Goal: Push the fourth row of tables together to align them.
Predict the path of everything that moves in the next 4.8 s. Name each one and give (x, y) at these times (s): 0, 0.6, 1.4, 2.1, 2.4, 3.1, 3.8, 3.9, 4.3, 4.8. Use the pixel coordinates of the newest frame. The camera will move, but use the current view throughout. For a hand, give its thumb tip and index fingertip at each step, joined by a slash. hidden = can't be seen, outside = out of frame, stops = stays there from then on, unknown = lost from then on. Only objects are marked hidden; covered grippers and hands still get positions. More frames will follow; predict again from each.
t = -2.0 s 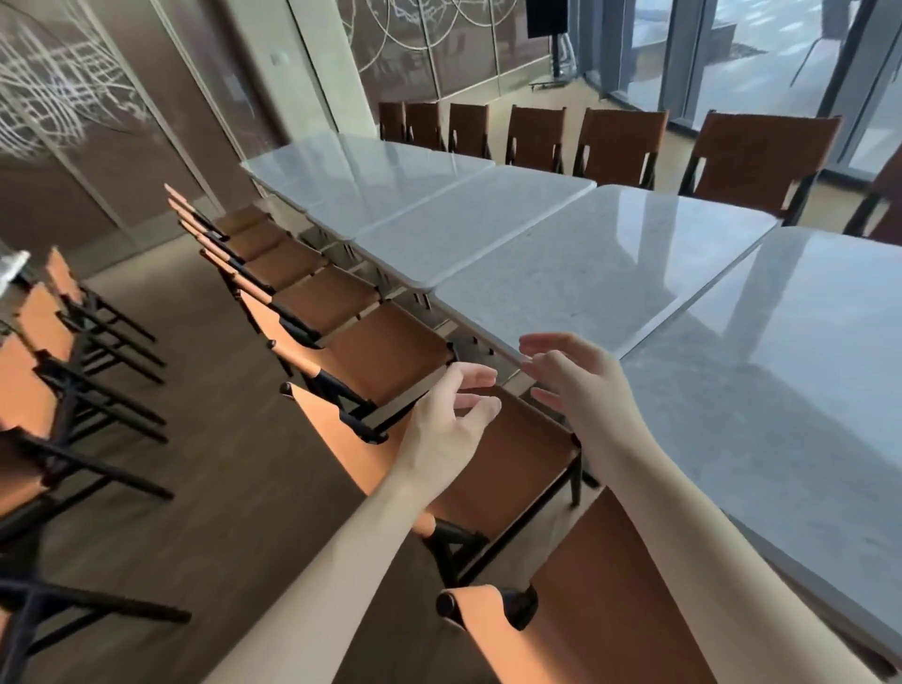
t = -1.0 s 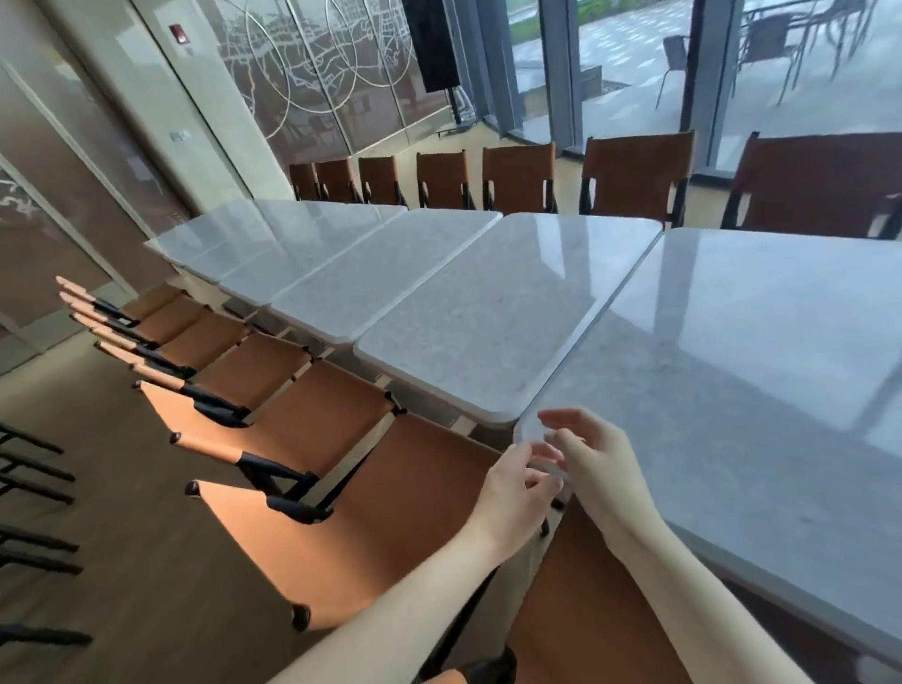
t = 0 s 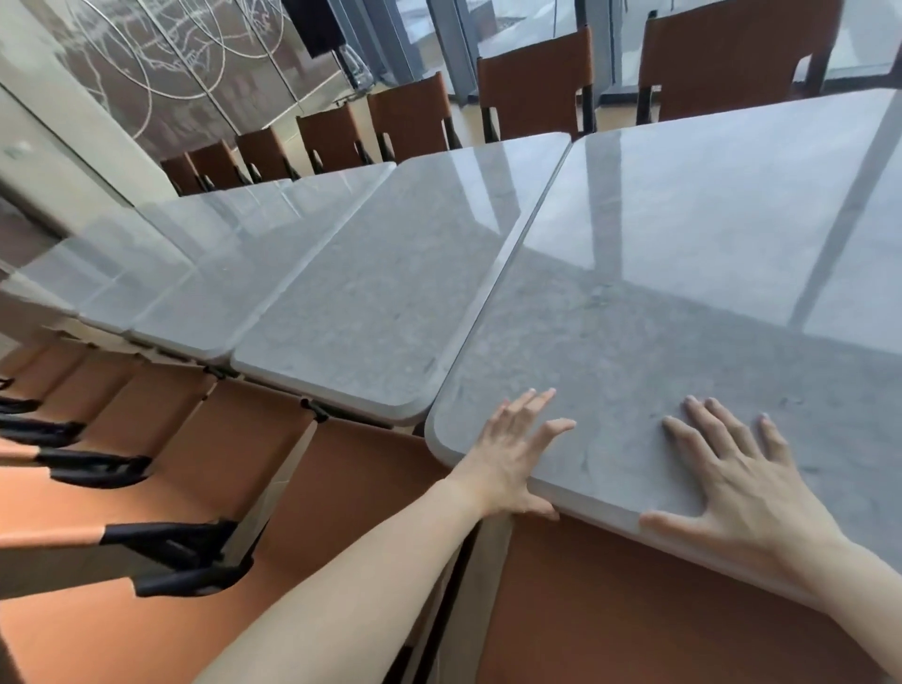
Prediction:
gray marble-top table: (705, 310) (659, 369) (606, 484) (623, 465) (618, 477) (599, 465) (604, 449) (605, 448) (607, 438) (620, 433)
left hand: (550, 516)/(570, 422) (558, 512)/(594, 418) (564, 513)/(595, 421) (563, 511)/(577, 420) (563, 510)/(581, 424) (562, 511)/(584, 419) (564, 505)/(582, 413) stops
right hand: (639, 515)/(669, 431) (639, 518)/(662, 412) (639, 528)/(660, 414) (626, 529)/(652, 439) (609, 533)/(658, 437) (598, 539)/(651, 445) (595, 545)/(650, 444) (596, 546)/(651, 441) (601, 537)/(653, 438) (600, 538)/(649, 440)

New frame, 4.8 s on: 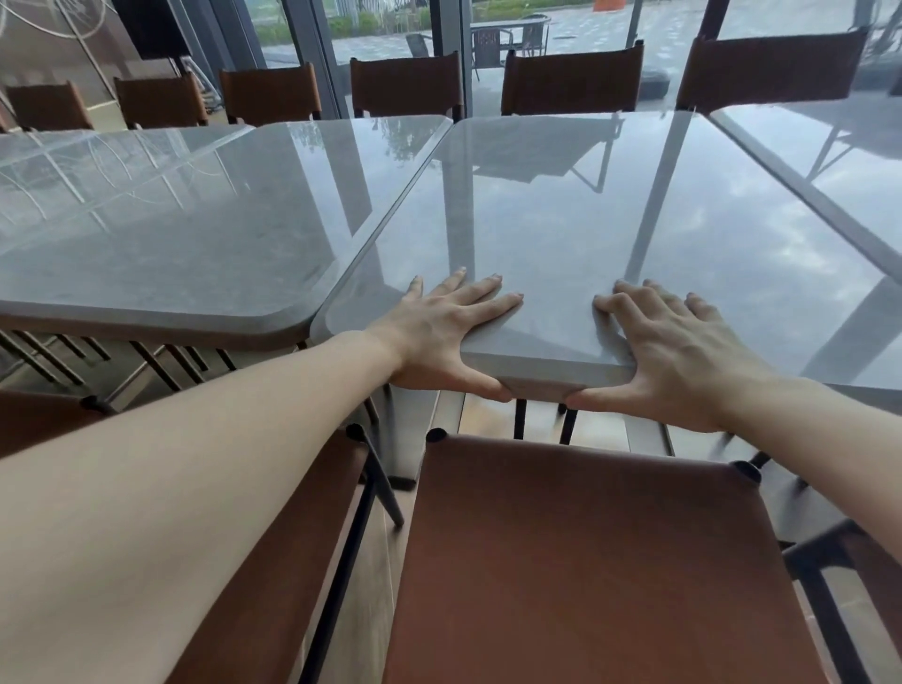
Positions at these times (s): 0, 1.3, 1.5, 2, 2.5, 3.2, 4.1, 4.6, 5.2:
gray marble-top table: (599, 240) (598, 226) (598, 228) (598, 214) (569, 190) (571, 191) (571, 191) (613, 217) (598, 232)
left hand: (509, 394)/(520, 290) (511, 380)/(522, 281) (511, 380)/(521, 280) (511, 379)/(516, 284) (504, 390)/(504, 284) (203, 321)/(191, 367) (464, 275)/(465, 266) (509, 380)/(490, 283) (504, 382)/(497, 281)
right hand: (572, 402)/(595, 311) (576, 384)/(591, 297) (575, 382)/(592, 297) (567, 384)/(597, 301) (495, 301)/(505, 286) (491, 282)/(496, 274) (506, 278)/(502, 266) (552, 375)/(589, 287) (556, 371)/(589, 291)

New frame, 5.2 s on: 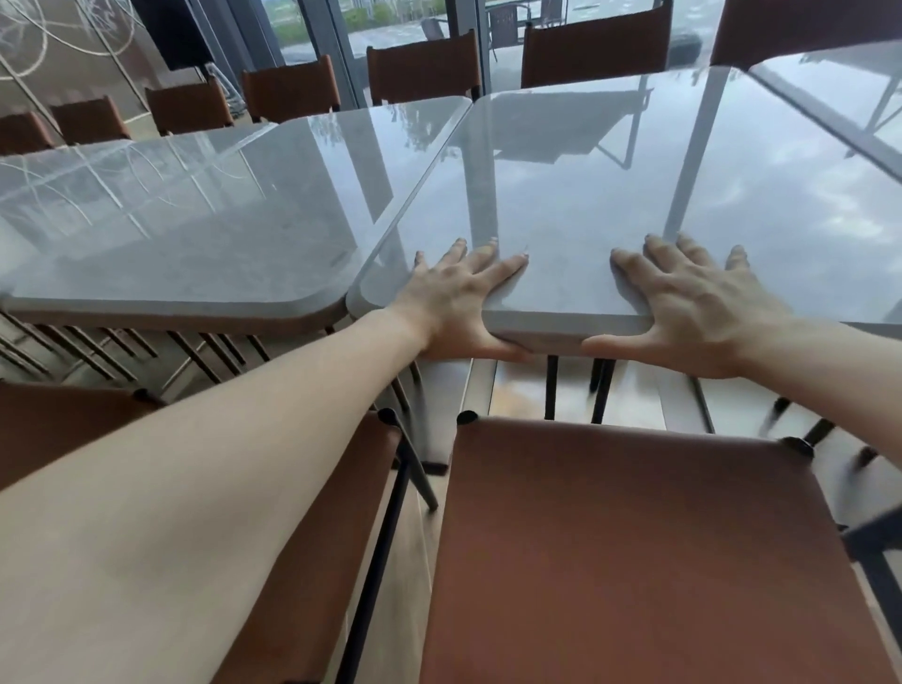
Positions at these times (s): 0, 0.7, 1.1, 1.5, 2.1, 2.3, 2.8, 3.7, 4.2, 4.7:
gray marble-top table: (627, 197) (628, 191) (647, 192) (648, 185) (604, 181) stops
right hand: (586, 341)/(619, 259) (589, 332)/(618, 249) (587, 329)/(617, 251) (599, 303)/(621, 254) unknown

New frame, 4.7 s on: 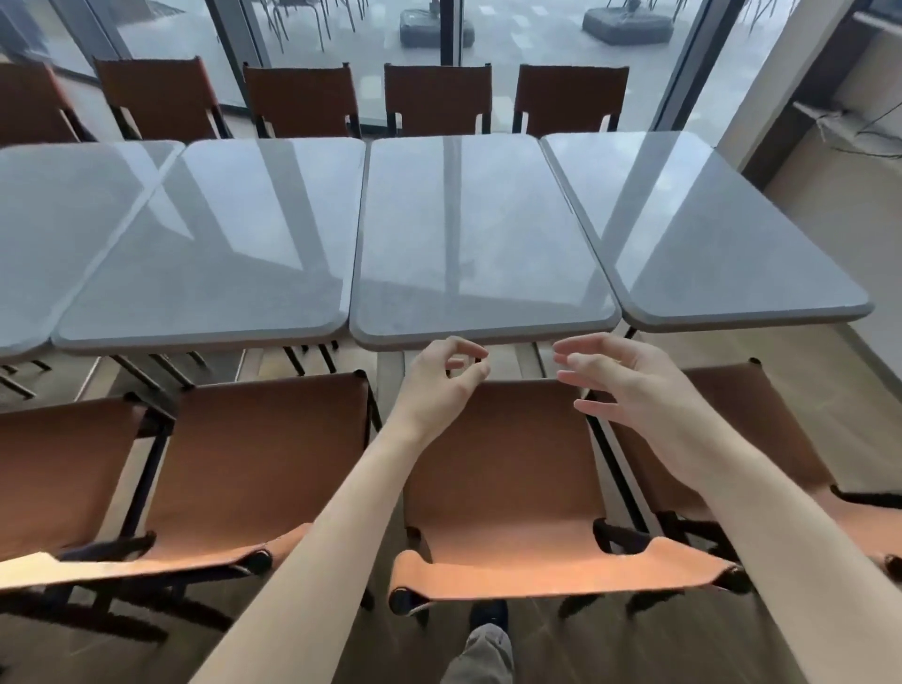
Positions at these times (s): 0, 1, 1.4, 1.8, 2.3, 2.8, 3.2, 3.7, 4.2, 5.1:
gray marble-top table: (472, 233) (482, 250) (490, 252) (485, 251) (485, 253) (482, 248) (487, 242) (489, 237) (495, 233) (487, 236)
left hand: (486, 362)/(490, 356) (468, 348)/(460, 305) (469, 349)/(465, 302) (468, 350)/(462, 296) (467, 347)/(463, 294) (466, 333)/(461, 283) (467, 334)/(460, 284) (475, 300)/(461, 284) (373, 308)/(349, 319) (437, 301)/(438, 317)
right hand: (572, 355)/(553, 350) (501, 338)/(505, 304) (504, 346)/(509, 297) (504, 346)/(508, 297) (502, 343)/(509, 300) (498, 330)/(505, 287) (502, 328)/(507, 284) (502, 329)/(507, 281) (511, 299)/(508, 289) (532, 299)/(518, 319)

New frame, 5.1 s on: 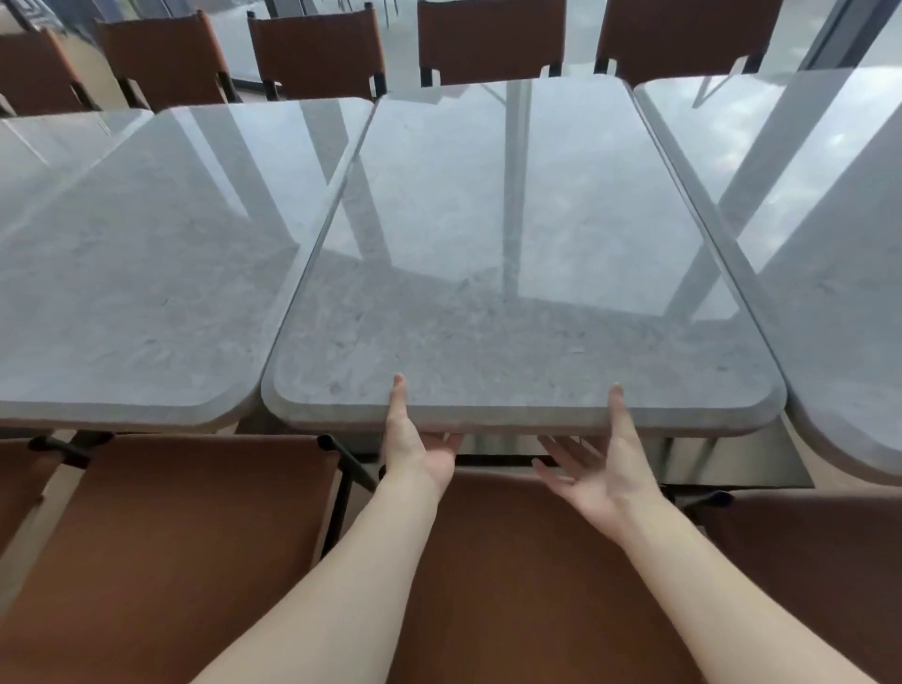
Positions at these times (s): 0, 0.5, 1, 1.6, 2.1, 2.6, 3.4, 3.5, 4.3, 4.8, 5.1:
gray marble-top table: (514, 247) (506, 248) (511, 250) (511, 252) (502, 251) (479, 245) stops
left hand: (409, 369)/(418, 390) (405, 374)/(407, 390) (406, 382)/(407, 397) (399, 392)/(405, 407) (396, 391)/(403, 403) (445, 481)/(451, 479) unknown
right hand: (599, 383)/(567, 410) (605, 372)/(591, 379) (599, 376)/(591, 390) (599, 391)/(590, 401) (600, 395)/(588, 400) (597, 476)/(580, 474) unknown

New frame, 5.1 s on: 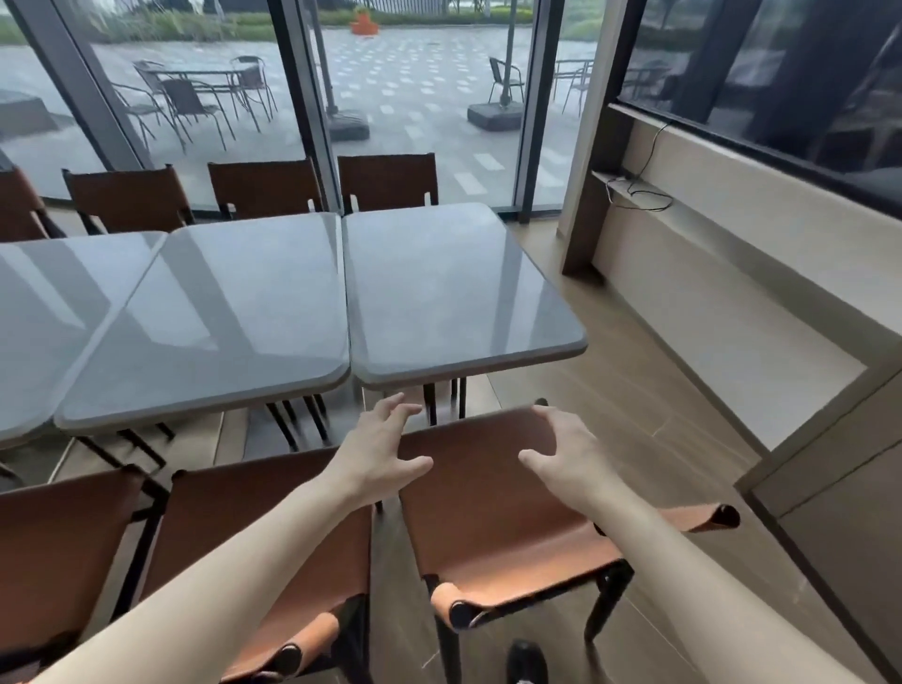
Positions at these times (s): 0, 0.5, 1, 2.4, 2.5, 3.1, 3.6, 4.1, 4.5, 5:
gray marble-top table: (451, 286) (451, 286) (459, 305) (465, 292) (464, 290) (462, 292) (461, 294) (459, 290) stops
left hand: (430, 460)/(422, 407) (440, 380)/(440, 333) (451, 379)/(443, 331) (451, 378)/(440, 336) (451, 378)/(440, 336) (450, 377)/(441, 334) (448, 376)/(439, 333) (446, 370)/(438, 328) stops
right hand: (523, 454)/(533, 409) (495, 364)/(501, 333) (483, 359)/(481, 325) (473, 345)/(480, 326) (473, 345)/(480, 326) (474, 345)/(479, 324) (472, 344)/(477, 324) (469, 339)/(475, 320) stops

